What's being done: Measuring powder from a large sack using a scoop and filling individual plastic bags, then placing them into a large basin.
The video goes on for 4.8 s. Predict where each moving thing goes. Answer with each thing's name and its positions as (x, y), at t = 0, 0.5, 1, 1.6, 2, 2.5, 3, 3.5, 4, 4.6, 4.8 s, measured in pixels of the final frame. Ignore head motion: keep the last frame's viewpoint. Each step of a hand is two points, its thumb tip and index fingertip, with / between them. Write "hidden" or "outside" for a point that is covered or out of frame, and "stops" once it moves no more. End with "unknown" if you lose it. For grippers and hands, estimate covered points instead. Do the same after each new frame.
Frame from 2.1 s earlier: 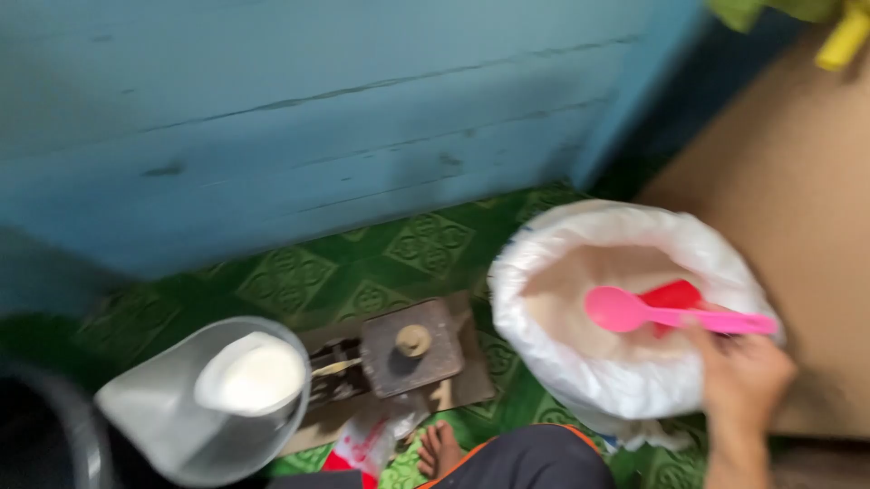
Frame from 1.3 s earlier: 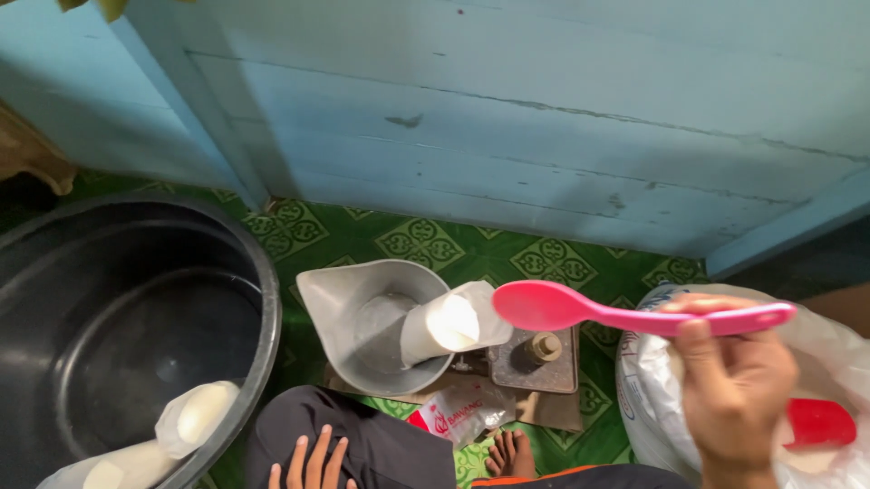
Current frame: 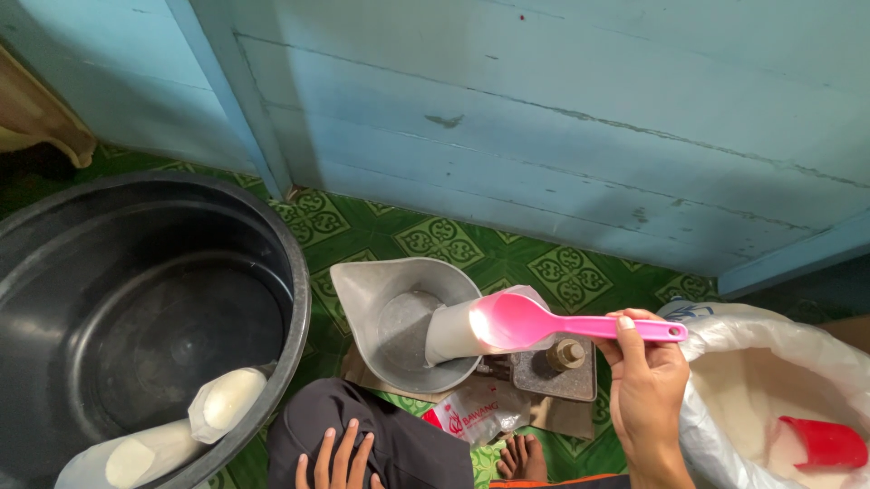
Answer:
pink plastic spoon: (571, 325) (586, 326) (602, 326) (608, 325) (614, 324) (619, 326) stops
left hand: (376, 464)/(371, 432) (374, 464)/(369, 432) (373, 463)/(367, 433) (371, 466)/(366, 435) (373, 464)/(368, 433) (389, 445)/(385, 414) (405, 449)/(400, 398) stops
right hand: (626, 320)/(625, 315) (651, 323)/(652, 318) (673, 325)/(676, 322) (678, 325)/(683, 323) (685, 325)/(689, 323) (692, 328)/(696, 325) stops

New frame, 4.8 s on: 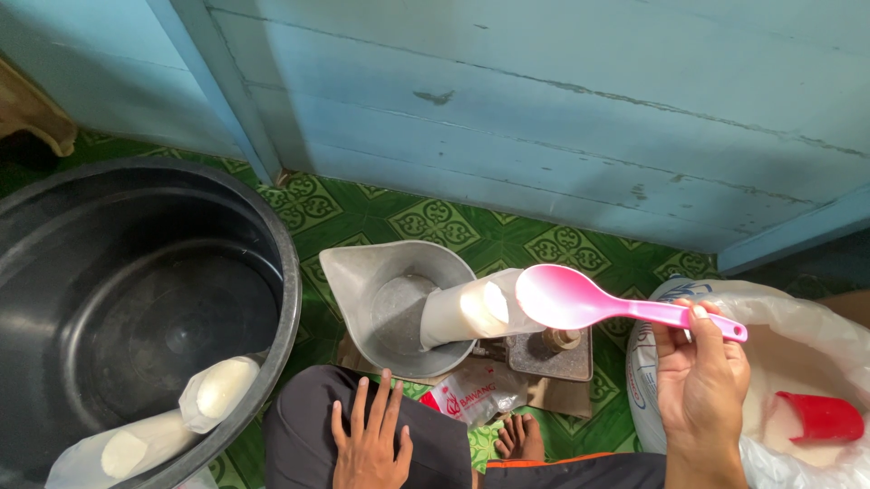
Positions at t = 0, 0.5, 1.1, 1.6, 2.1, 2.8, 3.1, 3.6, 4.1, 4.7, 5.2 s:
left hand: (407, 430)/(400, 382) (406, 431)/(399, 384) (364, 444)/(347, 409) stops

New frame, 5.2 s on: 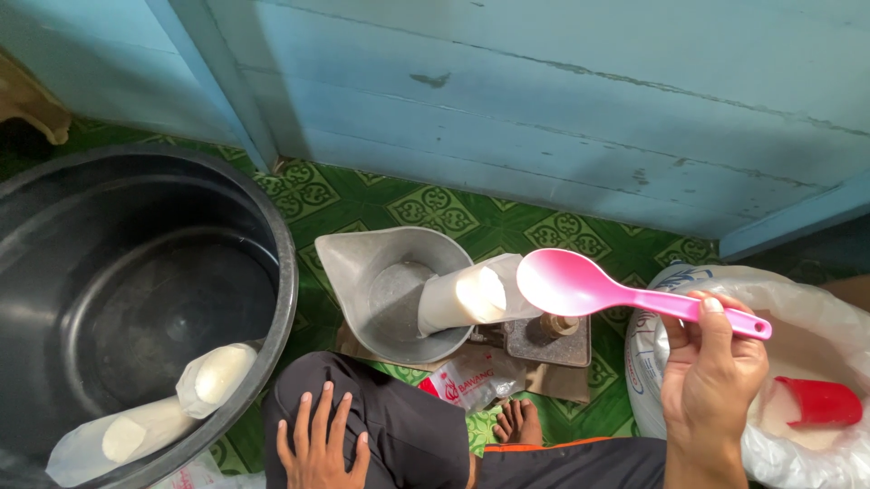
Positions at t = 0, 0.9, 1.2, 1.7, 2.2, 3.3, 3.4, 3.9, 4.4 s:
pink plastic spoon: (632, 297) (836, 394) (807, 406) (775, 378) stops
clear bag of white powder: (469, 296) (469, 296) (469, 296) (469, 296) (469, 296) (501, 292) (501, 293) (498, 291) (454, 318)
left hand: (364, 433)/(348, 396) (509, 400)/(501, 404) (521, 402)/(518, 419) (518, 401)/(515, 418) (446, 366)/(435, 336) (505, 313)/(500, 317) (505, 313)/(500, 317) (493, 317)/(494, 325) (417, 358)/(412, 350)
right hand: (711, 302)/(714, 299) outside (830, 411)/(846, 404) (795, 376)/(823, 376) (724, 335)/(772, 299) (525, 262)/(520, 265) (526, 260)/(520, 264) (525, 259)/(519, 263) (494, 287)/(484, 287)

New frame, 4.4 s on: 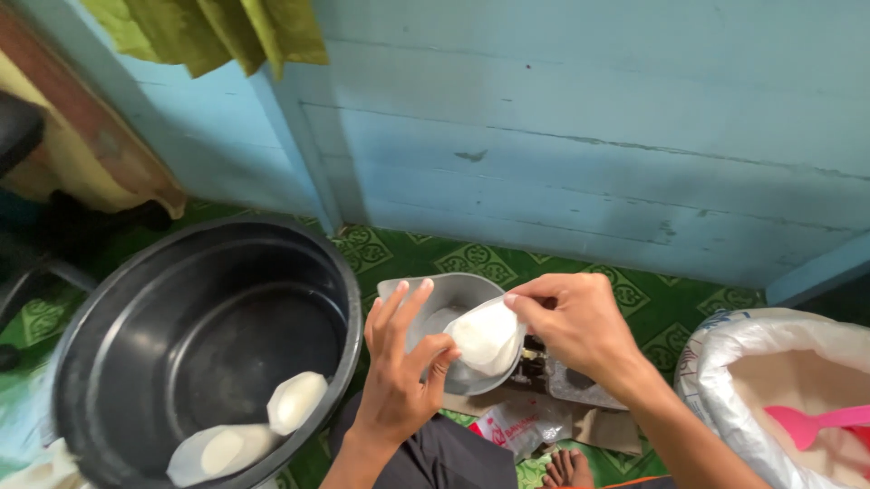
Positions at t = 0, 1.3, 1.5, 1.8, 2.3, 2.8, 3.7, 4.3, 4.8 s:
clear bag of white powder: (485, 336) (449, 462) (449, 461) (435, 476) (444, 438) (441, 456) (444, 437) (425, 417) outside
left hand: (454, 350)/(450, 347) outside/(420, 424) outside/(420, 421) outside/(424, 430) outside/(416, 419) outside/(421, 415) outside/(417, 416) outside/(396, 419) outside/(236, 461)
right hand: (513, 299)/(507, 301) outside/(461, 482) outside outside outside outside outside (485, 485)/(470, 384) unknown

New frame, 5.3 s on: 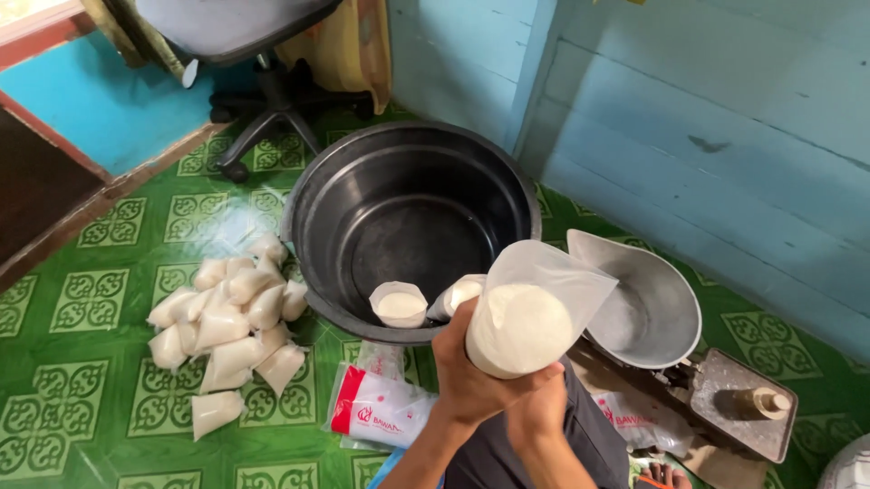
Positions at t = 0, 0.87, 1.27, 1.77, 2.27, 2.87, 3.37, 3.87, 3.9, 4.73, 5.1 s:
clear bag of white powder: (527, 318) (478, 306) (479, 265) (438, 219) (348, 248) (338, 283) stops
left hand: (551, 367)/(498, 301) (477, 350)/(449, 258) (306, 393)/(293, 396) (274, 445)/(259, 460) (271, 437)/(255, 453) (274, 431)/(257, 443) (277, 430)/(258, 439) (282, 429)/(262, 435) (282, 429)/(262, 434) (287, 423)/(266, 425) (289, 418)/(268, 419)
right hand: (569, 416)/(563, 366) (491, 262)/(494, 260) (486, 209)/(489, 207) (413, 149)/(424, 166) (330, 183)/(338, 192) (332, 218)/(337, 224) (331, 220)/(335, 225) (319, 218)/(321, 223) (319, 221)/(321, 225) (309, 244)/(308, 248) (306, 241)/(304, 245)

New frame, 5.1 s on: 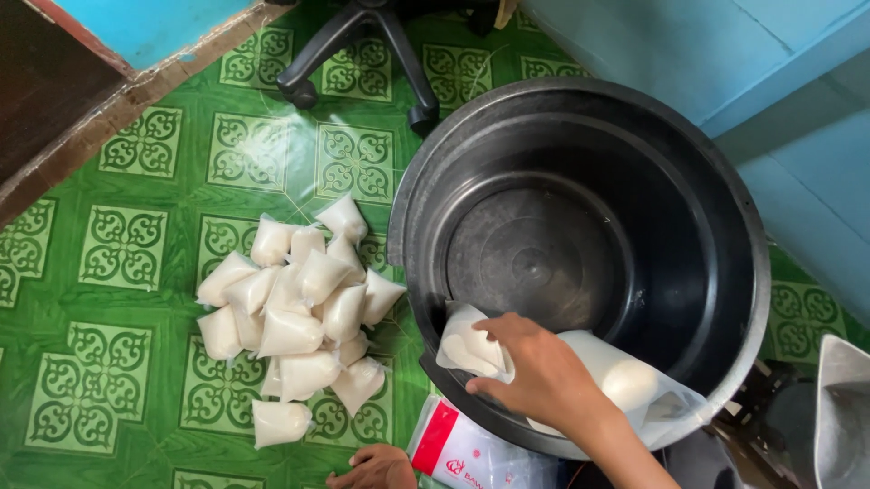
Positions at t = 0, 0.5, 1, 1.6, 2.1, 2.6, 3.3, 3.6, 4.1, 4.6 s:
clear bag of white powder: (470, 345) (482, 361) stops
red and white pack of plastic bags: (470, 452) (470, 452) (470, 452) (483, 451) outside outside (459, 433) (506, 447) hidden hidden
left hand: (362, 439)/(339, 440) (372, 421)/(353, 416) unknown
right hand: (480, 361)/(470, 358) (576, 475)/(557, 463) outside outside outside outside outside outside outside outside

